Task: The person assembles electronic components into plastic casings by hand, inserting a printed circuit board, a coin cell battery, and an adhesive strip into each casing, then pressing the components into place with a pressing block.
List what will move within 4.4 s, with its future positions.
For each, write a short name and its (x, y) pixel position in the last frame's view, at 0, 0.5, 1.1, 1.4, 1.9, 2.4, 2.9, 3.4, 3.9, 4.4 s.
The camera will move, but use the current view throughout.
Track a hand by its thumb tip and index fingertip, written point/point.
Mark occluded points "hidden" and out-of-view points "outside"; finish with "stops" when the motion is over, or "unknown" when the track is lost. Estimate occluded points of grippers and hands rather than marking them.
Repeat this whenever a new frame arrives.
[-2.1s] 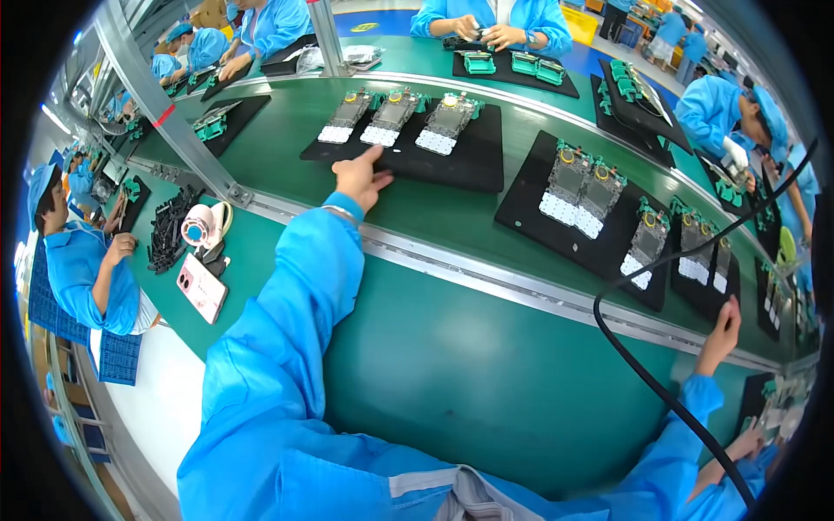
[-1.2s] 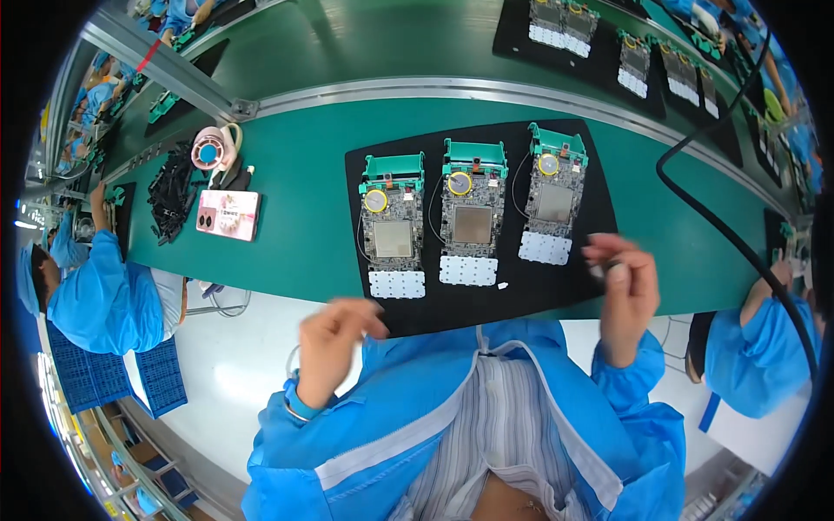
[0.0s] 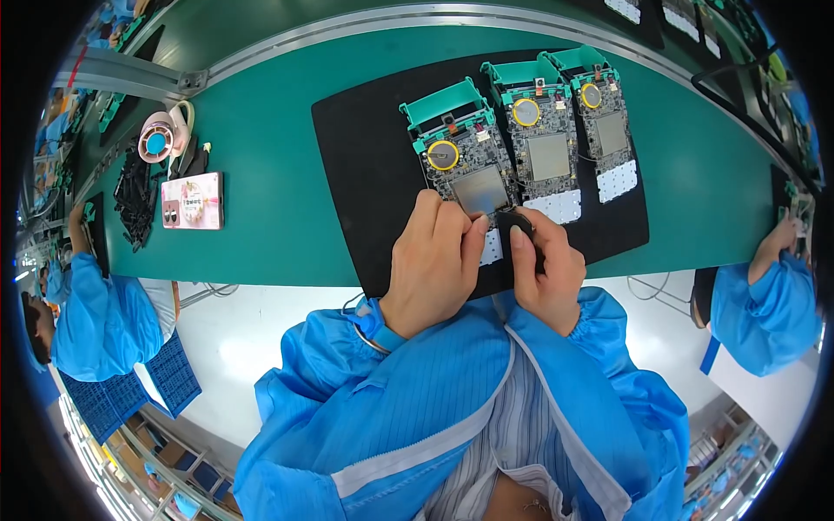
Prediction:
circuit board with green casing: (467, 173) (472, 165) (470, 195) (484, 215) (490, 230) (487, 224) (482, 230) (476, 230) (477, 219) (472, 210)
black pressing block: (513, 229) (516, 220) (541, 207) (542, 188) (525, 211) (511, 206) (523, 205) (502, 215) (526, 206) hidden
left hand: (483, 226)/(465, 228) (485, 217)/(467, 224) (423, 250)/(458, 196) (429, 245)/(461, 171) (455, 223)/(454, 181) (450, 211)/(452, 182) (445, 230)/(468, 197) (440, 232)/(465, 202) (448, 245)/(460, 190) (447, 232)/(453, 180)
right hand: (514, 232)/(522, 212) (514, 219)/(521, 202) (525, 260)/(530, 222) (511, 250)/(523, 212) (544, 210)/(532, 174) (511, 216)/(500, 191) (511, 211)/(505, 193) (509, 222)/(506, 200) (537, 243)/(520, 216) (512, 226)/(515, 213)

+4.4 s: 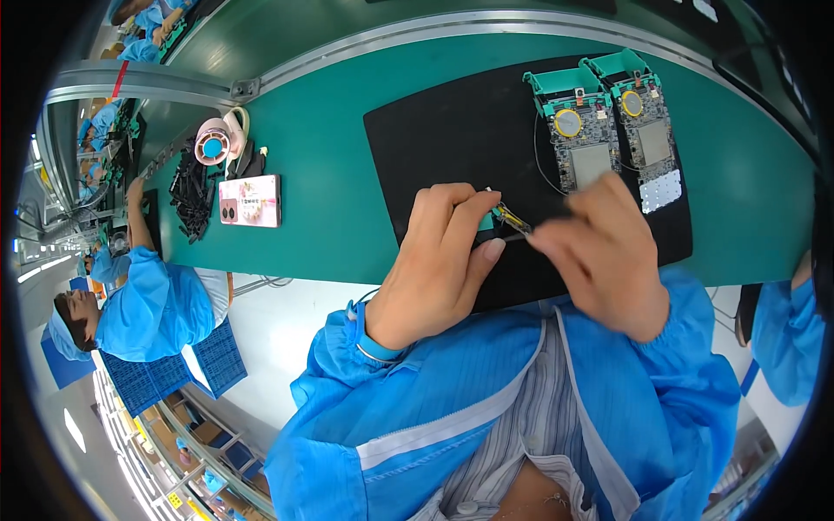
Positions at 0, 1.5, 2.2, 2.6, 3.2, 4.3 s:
circuit board with green casing: (516, 224) (507, 207) stops
black pressing block: hidden (528, 224) (527, 224) (519, 259) (518, 257) (552, 232)
left hand: (489, 246)/(495, 197) (478, 250)/(489, 265) (482, 246)/(483, 274) (482, 247)/(491, 255) (482, 247)/(495, 256) (497, 243)/(495, 264)
right hand: (549, 245)/(552, 233) (507, 250)/(512, 242) (507, 249)/(512, 242) (510, 259)/(511, 240) (510, 256)/(513, 236) (523, 260)/(531, 247)

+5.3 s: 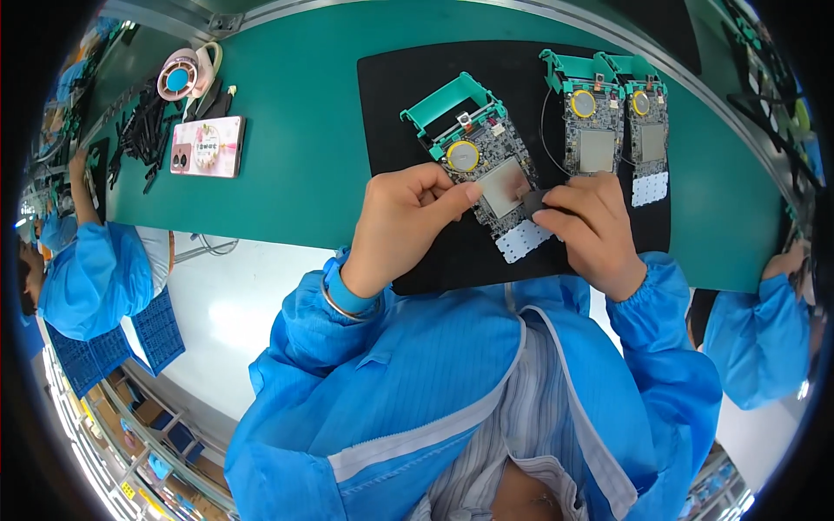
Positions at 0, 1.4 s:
black pressing block: (536, 202) (581, 183)
right hand: (558, 229)/(546, 210) (605, 195)/(612, 179)

